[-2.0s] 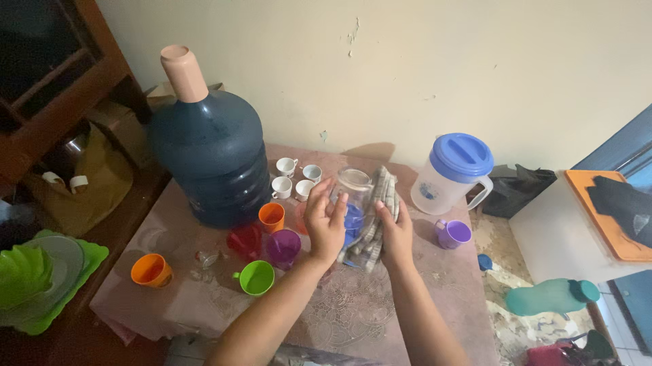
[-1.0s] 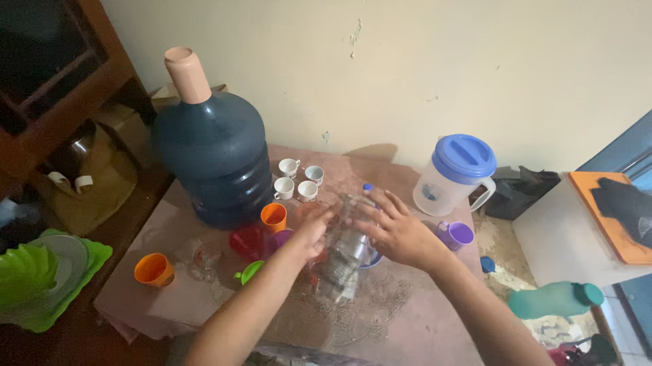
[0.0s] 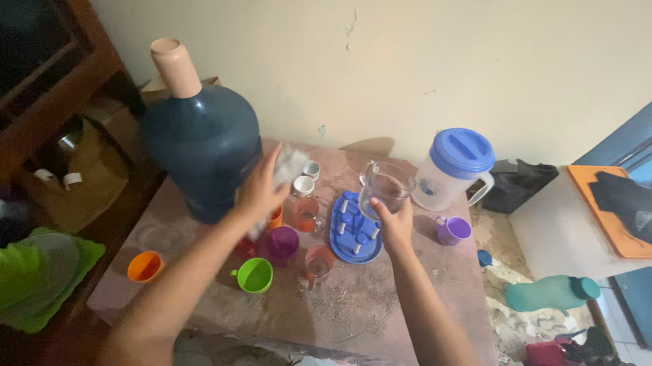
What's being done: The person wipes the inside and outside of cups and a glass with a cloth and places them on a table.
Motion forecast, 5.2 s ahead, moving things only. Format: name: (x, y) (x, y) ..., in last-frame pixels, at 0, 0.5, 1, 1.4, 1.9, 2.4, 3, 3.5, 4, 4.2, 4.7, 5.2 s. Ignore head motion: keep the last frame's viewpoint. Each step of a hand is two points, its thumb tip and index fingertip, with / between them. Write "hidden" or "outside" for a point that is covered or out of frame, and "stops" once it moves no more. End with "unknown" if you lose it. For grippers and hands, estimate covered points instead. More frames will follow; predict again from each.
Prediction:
clear glass mug: (385, 191) (366, 161) (377, 153) (367, 172) (357, 203) (363, 202) (366, 187) (376, 180) (361, 191) (367, 184) (364, 199) (358, 203)
grey checkered cloth: (280, 178) (281, 125) (350, 169) (340, 181) (326, 197) (350, 194) (347, 198) (344, 209) (336, 208) stops
left hand: (287, 188)/(277, 149) (292, 121)/(291, 95) (354, 162)/(338, 141) (340, 164)/(337, 154) (326, 181)/(324, 170) (358, 200)/(343, 172) (353, 193)/(338, 171) (347, 199)/(340, 182) (331, 191)/(336, 186) (342, 209)/(327, 185) (341, 206)/(333, 184) (331, 194)/(331, 182)
right hand: (371, 200)/(388, 181) (355, 160)/(372, 151) (372, 150)/(378, 147) (365, 177)/(374, 164) (348, 214)/(366, 191) (366, 205)/(358, 199) (364, 189)/(364, 179) (375, 191)/(383, 172) (349, 208)/(379, 180) (352, 203)/(386, 179) (361, 217)/(387, 166) (381, 191)/(391, 198)

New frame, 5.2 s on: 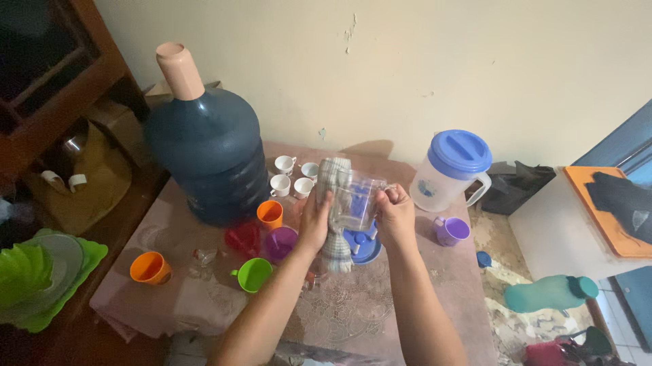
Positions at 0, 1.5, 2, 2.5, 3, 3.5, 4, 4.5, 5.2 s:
clear glass mug: (357, 202) (368, 184) (361, 202) (346, 200) (356, 187) (352, 211) (361, 201) (370, 186) (363, 195)
grey checkered cloth: (334, 211) (353, 199) (341, 182) (323, 197) (338, 238) (331, 247) (323, 227) (332, 232) (345, 233)
left hand: (330, 194)/(329, 182) (357, 215)/(341, 189) (351, 196)/(332, 169) (319, 176)/(324, 173) (339, 204)/(357, 203) (336, 203)/(355, 204) (325, 195)/(342, 197) (332, 197)/(352, 199) (340, 197)/(364, 200)
right hand: (379, 190)/(389, 197) (381, 190)/(384, 204) (391, 206)/(378, 224) (372, 222)/(363, 231) (400, 189)/(382, 193) (388, 197)/(376, 207) (400, 195)/(385, 203) (407, 179)/(392, 189) (402, 182)/(389, 193)

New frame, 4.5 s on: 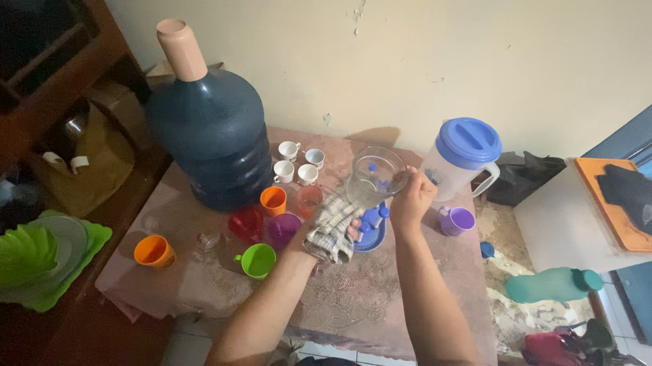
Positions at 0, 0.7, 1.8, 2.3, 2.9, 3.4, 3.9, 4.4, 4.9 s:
clear glass mug: (375, 177) (368, 186) (363, 198) (363, 206) (358, 198) (368, 203) (360, 196) (372, 204) (361, 201)
grey checkered cloth: (335, 223) (349, 224) (331, 203) (350, 190) (331, 191) (363, 190) (338, 180) (366, 193) (348, 174)
left hand: (336, 188)/(356, 191) (345, 188)/(368, 191) (321, 182)/(336, 182) (362, 184)/(354, 162) (338, 190)/(328, 168) (363, 205)/(360, 177) (345, 179)/(336, 157) (362, 216)/(357, 189) (355, 182)/(346, 156)
right hand: (413, 170)/(397, 180) (408, 173)/(394, 185) (393, 187)/(392, 205) (380, 186)/(381, 200) (384, 187)/(383, 203) (387, 184)/(386, 195) (387, 185)/(388, 203) (399, 181)/(397, 192) (388, 188)/(388, 205)

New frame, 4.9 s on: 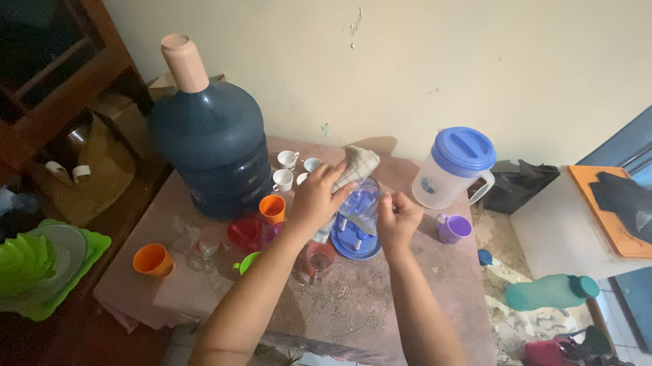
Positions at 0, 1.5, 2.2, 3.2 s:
clear glass mug: (361, 205) (372, 213) (372, 205) (377, 208)
grey checkered cloth: (348, 179) (369, 200) (374, 188) (386, 203)
left hand: (355, 187)/(346, 162) (367, 223)/(363, 194) (375, 206)/(366, 178) (375, 229)/(380, 199)
right hand: (388, 193)/(387, 210) (404, 193)/(400, 209) (395, 189)/(393, 203) (403, 193)/(399, 199)

